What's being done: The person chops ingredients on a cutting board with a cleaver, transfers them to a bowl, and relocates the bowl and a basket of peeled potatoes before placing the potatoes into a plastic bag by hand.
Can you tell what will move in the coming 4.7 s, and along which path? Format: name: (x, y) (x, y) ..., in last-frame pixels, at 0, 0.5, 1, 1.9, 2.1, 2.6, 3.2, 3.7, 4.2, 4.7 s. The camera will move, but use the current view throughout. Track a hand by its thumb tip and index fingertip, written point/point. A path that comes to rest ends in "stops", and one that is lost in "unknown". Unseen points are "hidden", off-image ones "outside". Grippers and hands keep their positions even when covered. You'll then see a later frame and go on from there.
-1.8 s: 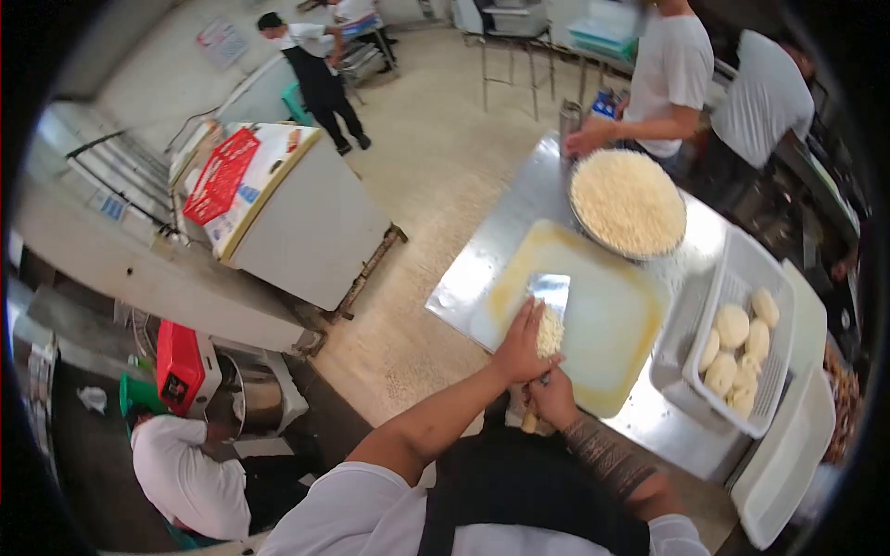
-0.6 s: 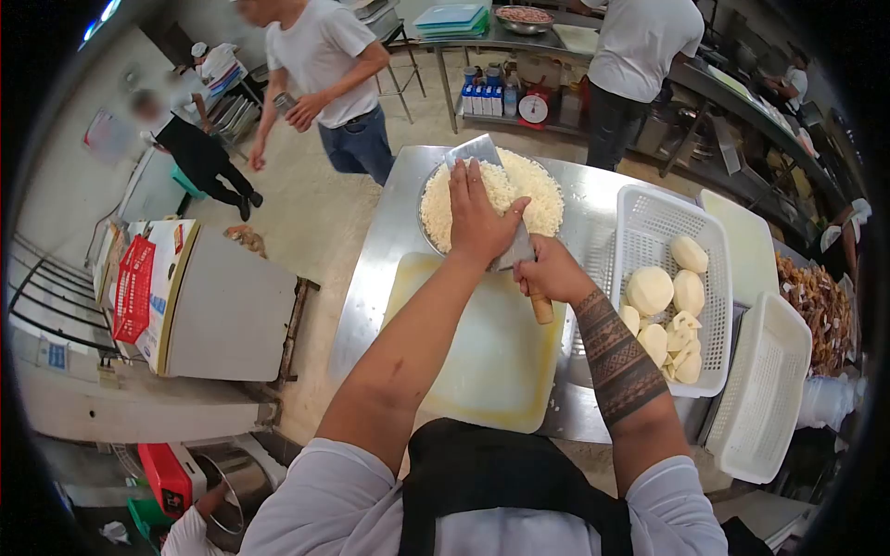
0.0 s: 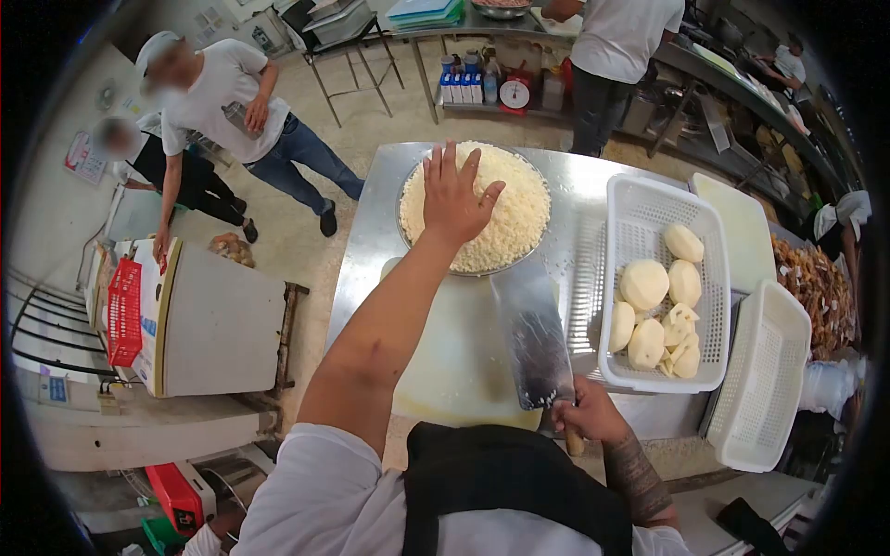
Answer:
steel cleaver with wooden handle: (537, 345) (575, 366) (489, 321) (473, 378) (547, 361) (570, 389) (467, 365) (461, 306) (559, 441) (485, 355)
left hand: (498, 188)/(475, 147) (399, 310)/(375, 288) (412, 371)/(377, 352) (393, 345)/(362, 327) (439, 352)/(417, 318) (405, 379)/(374, 355) (456, 400)/(427, 360) (466, 320)/(423, 273) (462, 264)/(428, 223) (475, 443)/(481, 412)
right hand: (557, 404)/(557, 402) (587, 423)/(593, 422) (525, 375)/(523, 367) (512, 431)/(510, 423) (558, 427)/(558, 420) (564, 439)/(563, 434) (465, 421)/(472, 420) (472, 395)/(471, 382) (562, 503)/(568, 486) (502, 435)/(500, 426)

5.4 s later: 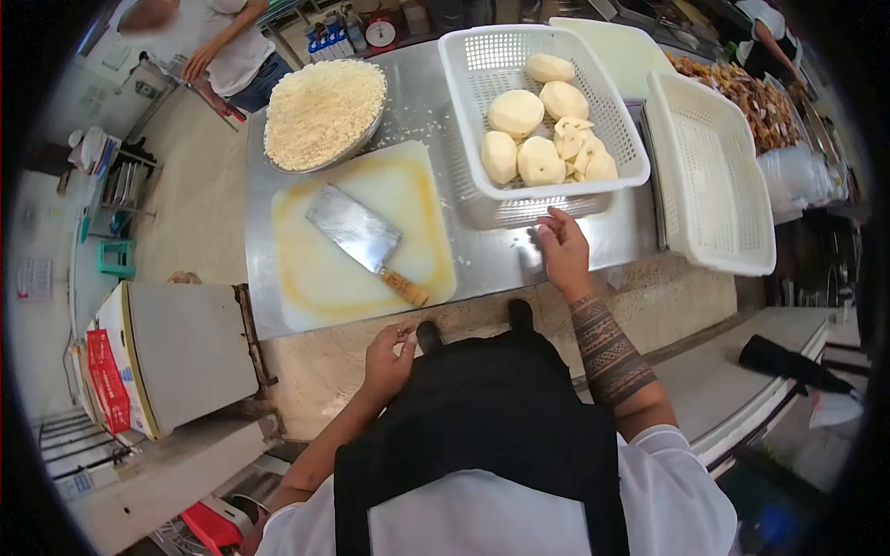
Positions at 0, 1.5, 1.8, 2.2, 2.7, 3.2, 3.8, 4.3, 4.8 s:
metal bowl heaped with diced potato: (324, 114) (324, 114) (324, 114) (324, 114) (324, 114) (316, 118) (318, 125) (308, 136) (307, 140)
left hand: (414, 340)/(412, 324) (471, 303)/(499, 305) (466, 309)/(485, 302) (449, 324)/(452, 342) (317, 266)/(307, 258) (263, 160)/(273, 165) (258, 165)/(266, 171) (251, 187)/(257, 184) (250, 181)/(251, 179)
right hand: (544, 226)/(550, 211) (450, 260)/(440, 216) (492, 355)/(473, 322) (522, 265)/(521, 276) (430, 226)/(435, 231) (443, 114)/(437, 119) (450, 46)/(441, 57) (393, 43)/(387, 59) (346, 114)/(343, 116)

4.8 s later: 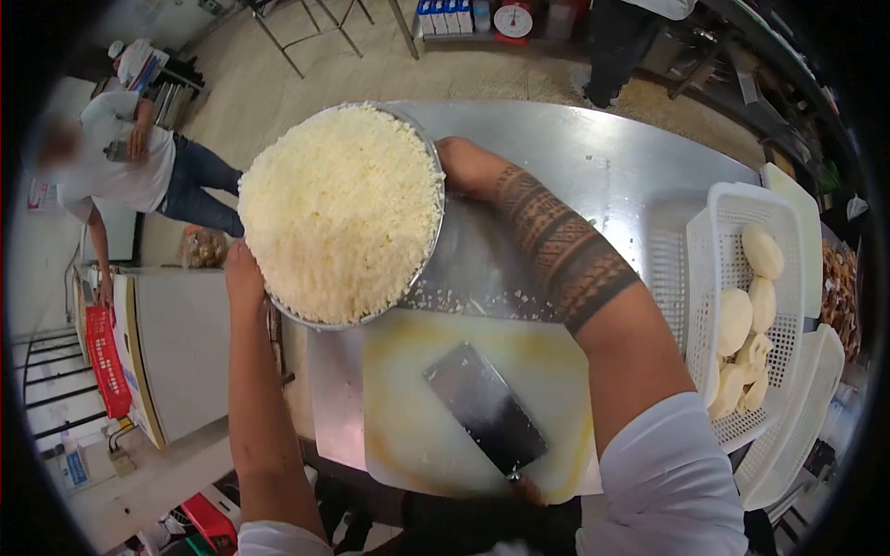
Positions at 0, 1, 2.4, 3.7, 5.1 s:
metal bowl heaped with diced potato: (342, 214) (350, 201) (362, 190) (382, 201) (370, 191)
small handful of diced potato scraps: hidden hidden hidden (593, 402) (576, 380)
left hand: (253, 242)/(258, 230) (253, 219)/(265, 215) (264, 191)/(273, 195) (273, 185)/(279, 192) (390, 518)/(390, 506)
right hand: (421, 171)/(417, 167) (390, 313)/(377, 306) (488, 279)/(502, 288) (632, 389)/(643, 350) (592, 369)/(655, 334)

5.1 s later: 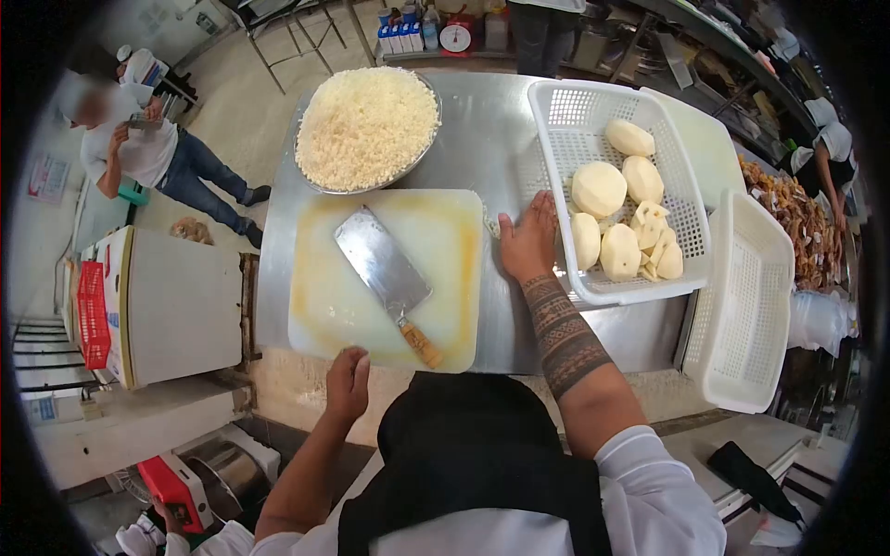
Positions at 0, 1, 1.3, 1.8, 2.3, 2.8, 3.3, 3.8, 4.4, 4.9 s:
steel cleaver with wooden handle: (385, 270) (385, 270) (385, 270) (385, 270) (403, 243) (336, 356) (461, 241) (305, 342) (401, 310) (418, 289)
small handful of diced potato scraps: (496, 228) (483, 379) (491, 384) (424, 401) (367, 399) (352, 380) (364, 385) (345, 396) (357, 305) (355, 310)
left hand: (364, 358)/(364, 355) (475, 358)/(504, 367) (481, 370)/(503, 375) (418, 386)/(438, 392) (360, 385)/(378, 389) (340, 362)/(359, 359) (355, 369)/(376, 374) (336, 383)/(354, 384) (359, 306)/(365, 290) (350, 331)/(352, 326)
right hand: (505, 215)/(545, 192) (483, 394)/(479, 348) (491, 435)/(482, 412) (414, 366)/(406, 324) (445, 303)/(437, 265) (387, 388)/(364, 359) (493, 313)/(486, 273) (352, 371)/(343, 355) (437, 384)/(443, 356) (447, 358)/(454, 352)

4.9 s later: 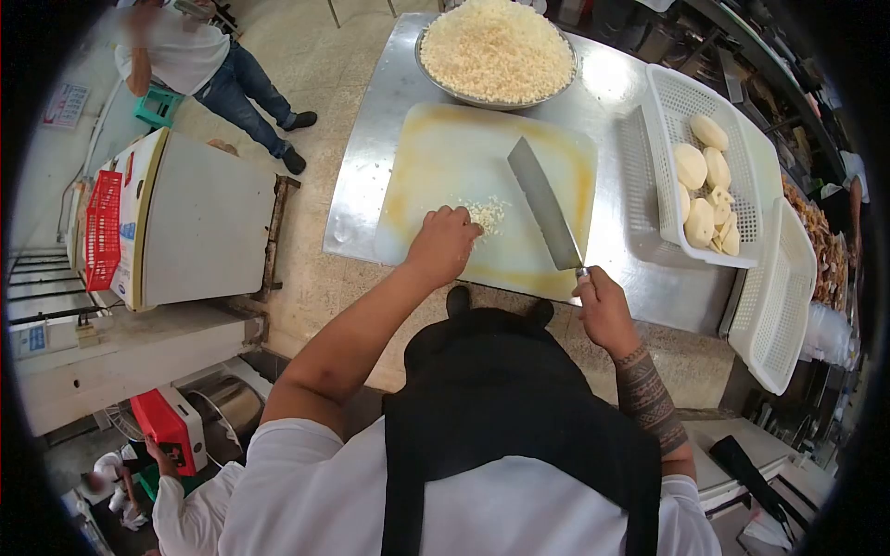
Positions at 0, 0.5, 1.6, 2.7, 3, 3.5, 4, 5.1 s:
steel cleaver with wooden handle: (548, 210) (494, 203) (456, 181) (477, 191) (605, 185) (492, 205) (555, 264) (479, 200)
left hand: (469, 241)/(471, 237) (465, 198)/(467, 195) (451, 220)/(452, 217) (416, 193)/(394, 174) (444, 160)/(408, 138) (510, 243)/(528, 198) (494, 246)/(505, 194) (475, 226)/(477, 216)
right hand: (579, 277)/(579, 274) (531, 269)/(533, 237) (479, 261)/(490, 239) (537, 232)/(536, 215) (633, 244)/(639, 225) (552, 255)/(556, 245) (613, 324)/(616, 308) (508, 276)/(517, 255)

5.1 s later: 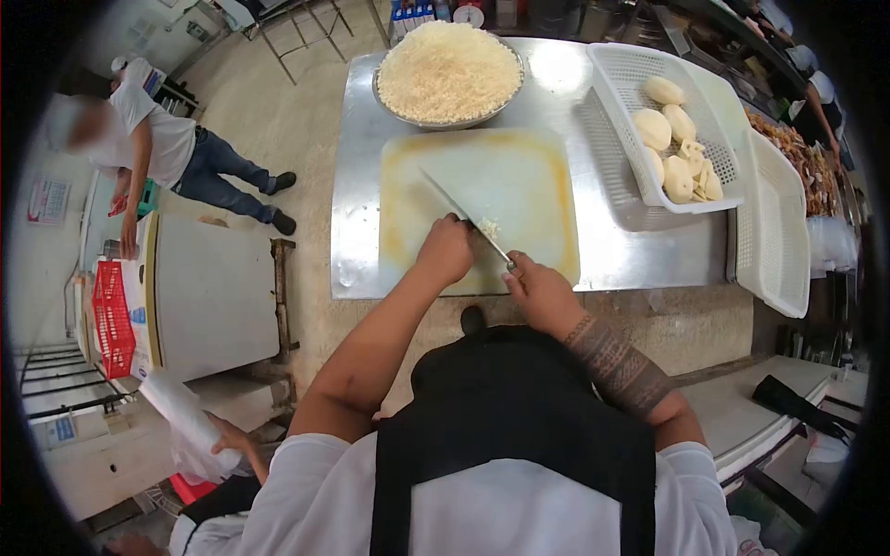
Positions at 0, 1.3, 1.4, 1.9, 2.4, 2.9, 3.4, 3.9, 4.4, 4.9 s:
steel cleaver with wooden handle: (466, 217) (467, 227) (457, 227) (435, 223) (502, 46) (581, 117) (550, 214) (493, 214) (494, 215) (556, 54)
small handful of diced potato scraps: (487, 228) (454, 241) (445, 241) hidden hidden hidden hidden hidden hidden hidden
left hand: (468, 242)/(469, 232) (464, 254)/(419, 230) (465, 255)/(420, 231) (475, 241)/(432, 213) (459, 4)/outside outside/(444, 1) (421, 84)/(402, 44) (379, 374)/(371, 367) (528, 278)/(554, 235) (516, 51)/(548, 0)
right hand: (510, 278)/(513, 258) (506, 281)/(505, 283) (494, 281)/(493, 284) (485, 302)/(484, 290) (546, 99)/(532, 92) (635, 186)/(622, 178) (610, 264)/(610, 249) (541, 271)/(550, 259) (560, 280)/(576, 276) (633, 153)/(649, 140)

